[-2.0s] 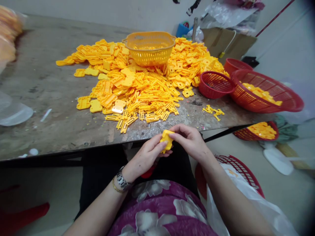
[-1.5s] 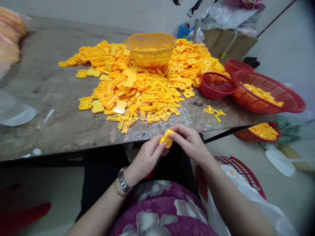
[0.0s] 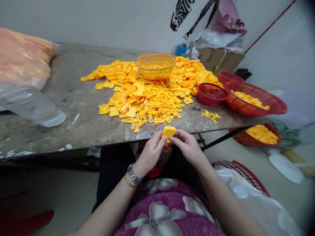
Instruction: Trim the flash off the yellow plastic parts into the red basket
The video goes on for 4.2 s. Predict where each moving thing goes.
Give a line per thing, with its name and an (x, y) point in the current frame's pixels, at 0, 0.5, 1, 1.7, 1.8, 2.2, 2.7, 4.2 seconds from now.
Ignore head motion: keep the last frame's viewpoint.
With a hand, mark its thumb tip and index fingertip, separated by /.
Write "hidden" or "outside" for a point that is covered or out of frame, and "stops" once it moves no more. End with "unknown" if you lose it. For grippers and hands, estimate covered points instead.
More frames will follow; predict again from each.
assembled yellow plastic casing: (169, 134) (160, 136) (164, 142) (165, 138) stops
left hand: (168, 138)/(170, 138) (161, 137)/(164, 133) (165, 142)/(169, 140) (167, 140)/(167, 138) (167, 140)/(167, 138) (167, 138)/(168, 138) (163, 132)/(167, 133) (167, 138)/(169, 134)
right hand: (170, 138)/(169, 137) (167, 145)/(168, 128) (169, 138)/(164, 132) (170, 134)/(167, 132) (170, 134)/(167, 132) (171, 132)/(167, 131) (160, 147)/(165, 124) (164, 149)/(164, 126)

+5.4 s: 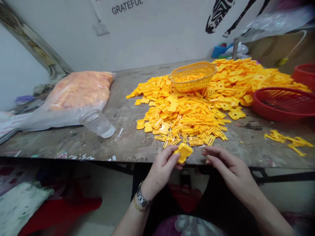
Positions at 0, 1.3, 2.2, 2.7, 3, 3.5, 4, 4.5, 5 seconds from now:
assembled yellow plastic casing: (184, 153) outside hidden hidden hidden hidden hidden hidden hidden
slotted yellow plastic strip: hidden hidden hidden hidden hidden hidden (215, 145) (208, 155) (212, 150)
left hand: (180, 154)/(183, 150) (204, 160)/(201, 157) (209, 162)/(206, 159) (207, 163)/(207, 159) (201, 160)/(201, 156) (194, 153)/(193, 149) (208, 154)/(209, 151) (206, 154)/(204, 164) (169, 131)/(164, 129)
right hand: (210, 157)/(205, 150) outside (272, 122)/(264, 120) (229, 131)/(224, 131) (217, 132)/(211, 130) (219, 130)/(216, 130) (220, 143)/(219, 136) (215, 159)/(207, 151) (217, 155)/(214, 150)

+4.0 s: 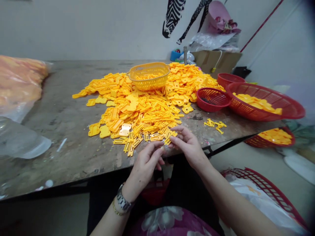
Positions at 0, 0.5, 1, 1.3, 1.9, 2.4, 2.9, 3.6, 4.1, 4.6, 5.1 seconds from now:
slotted yellow plastic strip: (168, 140) (163, 150) (168, 144) (167, 143) (171, 140) (159, 163) (160, 168) (159, 169) (173, 161) (209, 136) (209, 121)
yellow plastic casing shell: (125, 130) (125, 130) (125, 130) (125, 130) (130, 132) (154, 147) (154, 149) (154, 152) (158, 157) stops
left hand: (163, 149)/(166, 146) (161, 149)/(160, 159) (128, 133)/(123, 131) (128, 132)/(121, 133) (129, 135)/(128, 137) (149, 155)/(150, 152) (148, 153)/(149, 141) (156, 156)/(160, 149) (159, 158)/(161, 152) (162, 159)/(161, 149) (160, 158)/(160, 149)
right hand: (171, 137)/(171, 130) (169, 152)/(162, 146) (172, 147)/(170, 143) (171, 147)/(169, 143) (175, 144)/(172, 141) (164, 166)/(159, 159) (166, 171)/(160, 164) (163, 174)/(160, 168) (176, 165)/(173, 161) (212, 138)/(211, 138) (213, 123)/(212, 122)

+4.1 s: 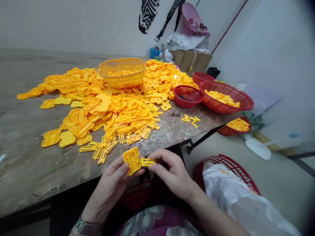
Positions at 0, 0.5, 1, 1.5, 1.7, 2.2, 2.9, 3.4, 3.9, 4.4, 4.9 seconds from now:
slotted yellow plastic strip: (147, 163) (185, 131) (185, 118) (184, 116) (184, 116) (181, 117) (176, 120) (176, 120) (173, 119) (170, 124) (153, 146)
yellow plastic casing shell: (132, 161) (132, 161) (130, 161) (130, 160) (130, 160) (130, 160) (130, 161) (131, 161) (130, 161) (130, 159) (129, 153)
left hand: (132, 162)/(136, 154) (135, 163)/(136, 151) (133, 161)/(135, 152) (132, 160)/(135, 152) (132, 160)/(135, 152) (133, 160)/(137, 152) (133, 161)/(136, 153) (133, 162)/(137, 154) (133, 162)/(137, 154) (132, 160)/(135, 151) (131, 154)/(128, 137)
right hand: (150, 167)/(148, 163) (187, 134)/(187, 133) (188, 119)/(188, 118) (187, 116)/(187, 116) (187, 116)/(186, 116) (185, 117)/(184, 117) (179, 121)/(178, 120) (178, 121)/(177, 120) (176, 120)/(175, 120) (174, 126)/(173, 125) (160, 149)/(156, 147)

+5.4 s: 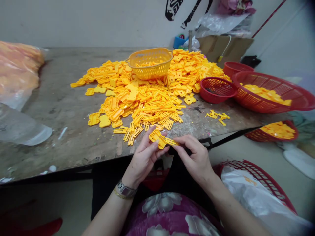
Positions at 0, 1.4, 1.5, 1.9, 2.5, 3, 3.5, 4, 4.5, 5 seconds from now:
slotted yellow plastic strip: (170, 141) (167, 143) (167, 143) (166, 144) (164, 144) (163, 152) (166, 155) (167, 155) (167, 157) (163, 157)
yellow plastic casing shell: (158, 138) (161, 141) (162, 141) (162, 142) (161, 143) (161, 146) (164, 148) (166, 149) (164, 151) (162, 148)
left hand: (159, 141)/(156, 127) (163, 144)/(160, 130) (163, 144)/(161, 130) (163, 145)/(161, 130) (166, 146)/(163, 133) (166, 148)/(162, 133) (169, 151)/(168, 135) (170, 151)/(168, 136) (169, 152)/(167, 135) (166, 149)/(164, 135)
right hand: (177, 146)/(173, 144) (174, 149)/(169, 146) (173, 150)/(169, 146) (169, 153)/(167, 148) (166, 156)/(166, 150) (162, 162)/(164, 139) (164, 167)/(164, 137) (164, 167)/(165, 139) (163, 170)/(163, 140) (167, 164)/(168, 136)

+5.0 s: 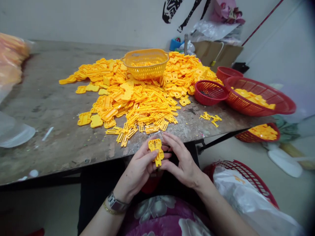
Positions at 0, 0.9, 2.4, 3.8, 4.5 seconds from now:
slotted yellow plastic strip: (157, 159) (150, 152) (151, 154) (151, 154) (156, 155)
yellow plastic casing shell: (156, 149) (148, 143) (149, 144) (150, 145) (155, 146)
yellow plastic cover with holes: (185, 101) (184, 101) (182, 121) stops
small yellow plastic pin: hidden hidden (206, 115) (204, 112) (166, 148)
left hand: (160, 151)/(159, 136) (154, 145)/(150, 133) (154, 146)/(150, 135) (154, 146)/(151, 135) (161, 146)/(158, 134)
right hand: (162, 165)/(163, 137) (188, 105)/(188, 100) (202, 115)/(200, 113) (208, 113)/(206, 115) (174, 152)/(171, 153)

